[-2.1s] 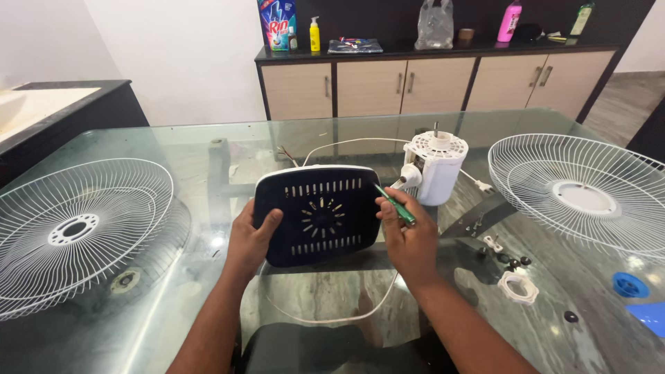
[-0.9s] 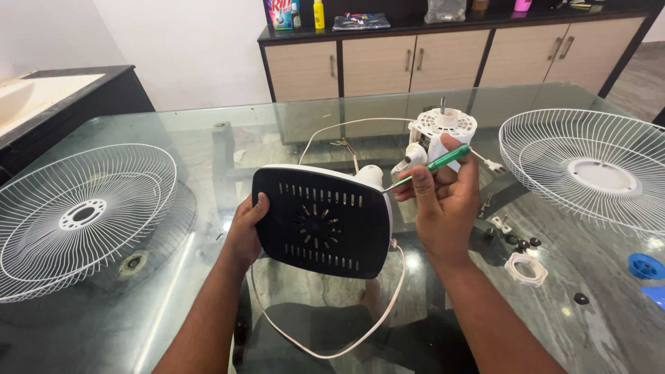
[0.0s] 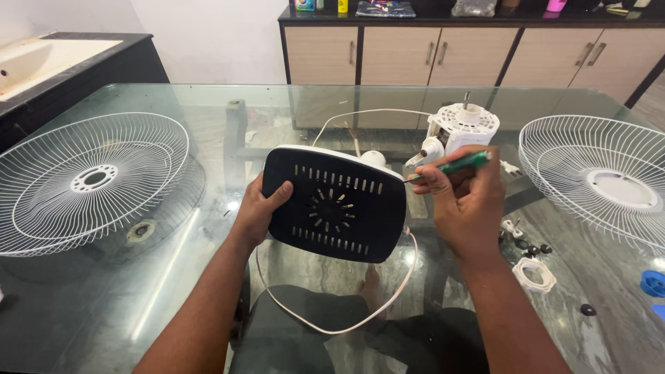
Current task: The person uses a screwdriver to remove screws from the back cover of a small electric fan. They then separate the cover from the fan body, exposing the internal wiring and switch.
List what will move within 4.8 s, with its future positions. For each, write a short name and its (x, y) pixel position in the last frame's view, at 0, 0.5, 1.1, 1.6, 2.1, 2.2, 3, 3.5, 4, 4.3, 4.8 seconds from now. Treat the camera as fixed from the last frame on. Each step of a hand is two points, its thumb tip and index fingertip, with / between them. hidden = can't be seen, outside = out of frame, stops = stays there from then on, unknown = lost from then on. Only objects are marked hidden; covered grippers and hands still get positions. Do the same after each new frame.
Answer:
white fan base with stand and cord: (336, 190) (337, 188) (337, 188) (336, 187) (338, 189) (338, 188) (332, 199) (341, 206) (337, 203) (333, 205) (331, 205)
black vented base cover: (334, 206) (335, 203) (335, 203) (335, 202) (337, 204) (336, 203) (348, 206) (364, 212) (356, 207) stops
green screwdriver: (453, 166) (458, 163) (457, 162) (463, 161) (462, 164) (462, 163) (426, 181) (385, 196) (380, 202) (392, 193) (386, 194)
left hand: (291, 183)/(292, 176) (294, 190)/(291, 174) (295, 193)/(291, 173) (295, 193)/(292, 174) (291, 186)/(293, 173) (283, 180)/(294, 172) (277, 183)/(315, 185) (341, 229)/(338, 159) (352, 228)/(341, 168) (349, 233)/(323, 158) (319, 215)/(303, 161)
right hand: (429, 165)/(451, 157) (434, 161)/(456, 155) (435, 162)/(457, 156) (443, 156)/(459, 157) (444, 157)/(458, 160) (444, 157)/(459, 158) (412, 179)/(409, 166) (375, 192)/(377, 165) (369, 202)/(361, 184) (397, 186)/(382, 183) (390, 188)/(377, 188)

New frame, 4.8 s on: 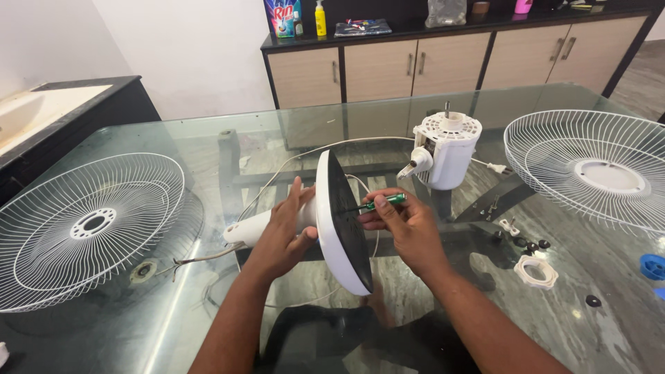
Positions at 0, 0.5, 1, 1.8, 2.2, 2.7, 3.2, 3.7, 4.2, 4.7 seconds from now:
white fan base with stand and cord: (326, 220) (329, 220) (328, 220) (335, 225) (316, 208) (304, 200) (311, 196) (320, 205) (338, 205) (342, 202)
black vented base cover: (350, 220) (350, 220) (349, 220) (356, 221) (340, 206) (328, 195) (334, 191) (342, 195) (358, 197) (359, 190)
green screwdriver: (378, 204) (368, 215) (361, 220) (369, 223) (376, 214) (380, 211) (377, 226) (382, 222) (382, 191) (377, 189)
left hand: (316, 231)/(295, 180) (327, 272)/(312, 189) (327, 253)/(311, 188) (326, 265)/(302, 194) (305, 230)/(281, 180) (313, 225)/(261, 172) (319, 227)/(283, 189) (332, 232)/(294, 200) (351, 233)/(315, 200) (354, 236)/(321, 209)
right hand: (381, 197)/(369, 199) (379, 213)/(374, 213) (367, 230)/(362, 218) (370, 232)/(369, 220) (379, 220)/(377, 208) (369, 211)/(373, 195) (362, 220)/(368, 210) (369, 220)/(373, 207) (361, 185)/(367, 183) (355, 183)/(365, 184)

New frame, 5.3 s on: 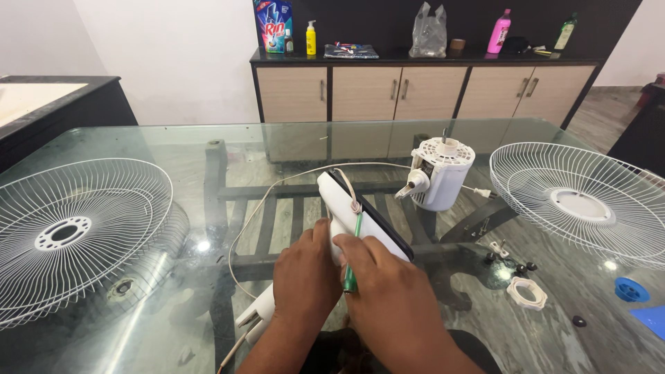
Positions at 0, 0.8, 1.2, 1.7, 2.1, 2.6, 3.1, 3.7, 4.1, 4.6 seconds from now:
white fan base with stand and cord: (348, 218) (350, 229) (347, 231) (349, 231) (347, 230) (347, 232) (349, 231) (316, 196) (260, 172) (259, 172)
black vented base cover: (376, 217) (390, 214) (385, 212) (393, 215) (389, 218) (390, 217) (396, 213) (428, 210) (421, 211) (425, 206)
green screwdriver: (354, 249) (438, 245) (447, 243) (440, 231) (437, 230) (440, 229) (446, 232) (475, 224) (488, 225) (489, 230)
left hand: (342, 257)/(326, 228) (355, 262)/(326, 224) (356, 260)/(327, 222) (353, 259)/(326, 220) (351, 259)/(324, 221) (350, 259)/(323, 220) (347, 260)/(321, 218) (311, 245)/(296, 216) (280, 233)/(276, 220) (280, 235)/(271, 218)
right hand: (355, 280)/(341, 243) (400, 251)/(413, 239) (409, 243)/(420, 238) (413, 230)/(416, 215) (406, 232)/(409, 216) (408, 229)/(416, 216) (413, 223)/(426, 218) (458, 205)/(460, 211) (471, 208)/(473, 211) (464, 222)/(494, 204)

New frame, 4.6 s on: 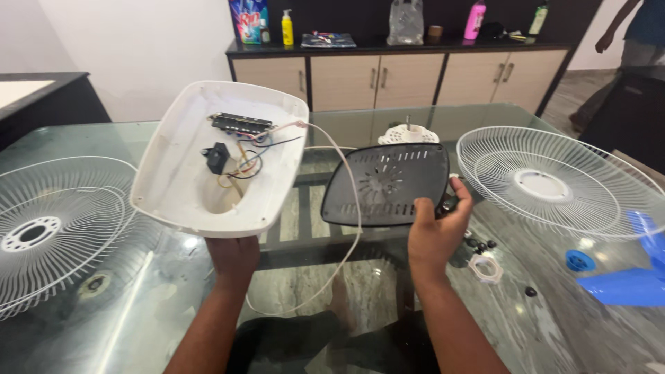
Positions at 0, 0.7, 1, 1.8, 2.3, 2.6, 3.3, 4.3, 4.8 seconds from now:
white fan base with stand and cord: (222, 159) (221, 159) (227, 161) (237, 175) (249, 176) (272, 180) (314, 204) stops
black vented base cover: (387, 185) (393, 173) (401, 172) (453, 157) (452, 162) (460, 160) (471, 165) (563, 210) (586, 216)
green screwdriver: (447, 205) (451, 207) (456, 205) (475, 204) (476, 207) (481, 207) (489, 208) (553, 221) (569, 222)
left hand: (248, 221)/(238, 205) (247, 220)/(245, 208) (250, 222)/(241, 206) (264, 229)/(255, 210) (264, 225)/(256, 208) (273, 231)/(258, 204) (284, 232)/(277, 200) (280, 227)/(279, 199) (277, 228)/(265, 194)
right hand: (423, 198)/(452, 179) (420, 204)/(460, 178) (416, 205)/(467, 176) (425, 190)/(492, 186) (433, 190)/(489, 188) (442, 189)/(494, 186) (451, 191)/(505, 191) (534, 196)/(578, 217) (539, 199)/(600, 227)

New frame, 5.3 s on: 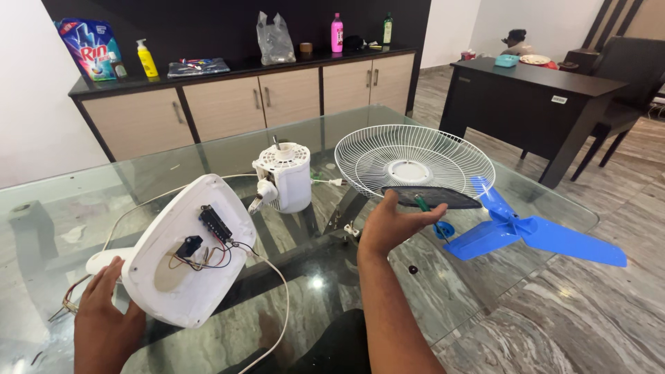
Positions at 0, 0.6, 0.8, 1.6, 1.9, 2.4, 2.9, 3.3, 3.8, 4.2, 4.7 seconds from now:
green screwdriver: (422, 204) (379, 203) (277, 230) (263, 229) (273, 229) (268, 221) (272, 238) (272, 239) (278, 235) (290, 232) (277, 235)
left hand: (142, 288)/(121, 262) (84, 284)/(92, 264) (75, 282)/(94, 260) (97, 290)/(86, 256) (97, 280)/(76, 256) (79, 285)/(97, 265) (102, 298)/(45, 269) (84, 283)/(98, 267) (91, 287)/outside (284, 255)/(278, 215) (238, 194)/(201, 144)
right hand: (392, 194)/(446, 208) (351, 193)/(382, 187) (268, 228)/(260, 226) (272, 234)/(258, 222) (255, 231)/(265, 225) (269, 228)/(263, 221) (254, 233)/(262, 230) (260, 234)/(258, 227) (263, 231)/(262, 222) (296, 246)/(288, 202) (257, 234)/(266, 228)

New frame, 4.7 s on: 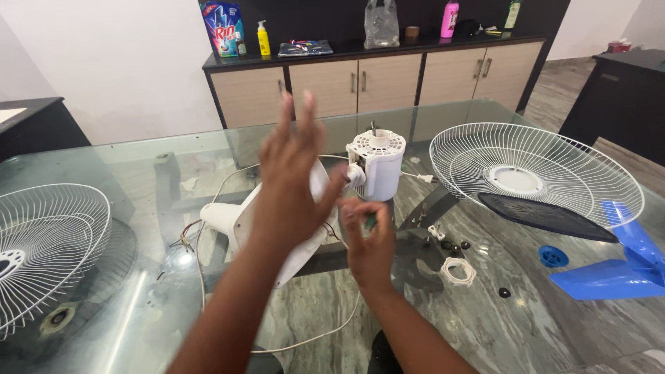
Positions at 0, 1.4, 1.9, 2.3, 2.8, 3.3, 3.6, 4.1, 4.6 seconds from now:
white fan base with stand and cord: (295, 231) (260, 222) (263, 223) (265, 222) (268, 221) (272, 221) (277, 222) (285, 227) (287, 226)
green screwdriver: (369, 219) (366, 224) (353, 220) (335, 237) (348, 228) (343, 222) (339, 215) (340, 200) (342, 196)
left hand: (344, 172)/(320, 118) (232, 231)/(238, 199) (238, 230)/(248, 206) (242, 233)/(250, 206) (244, 236)/(254, 207) (246, 239)/(257, 209) (248, 242)/(260, 212) (255, 247)/(268, 215) (255, 248)/(267, 213)
right hand: (351, 214)/(358, 210) (354, 213)/(365, 216) (337, 223)/(337, 215) (324, 237)/(331, 219) (333, 221)/(334, 206) (337, 227)/(333, 202) (334, 223)/(334, 195) (339, 215)/(340, 190) (341, 213)/(340, 189)

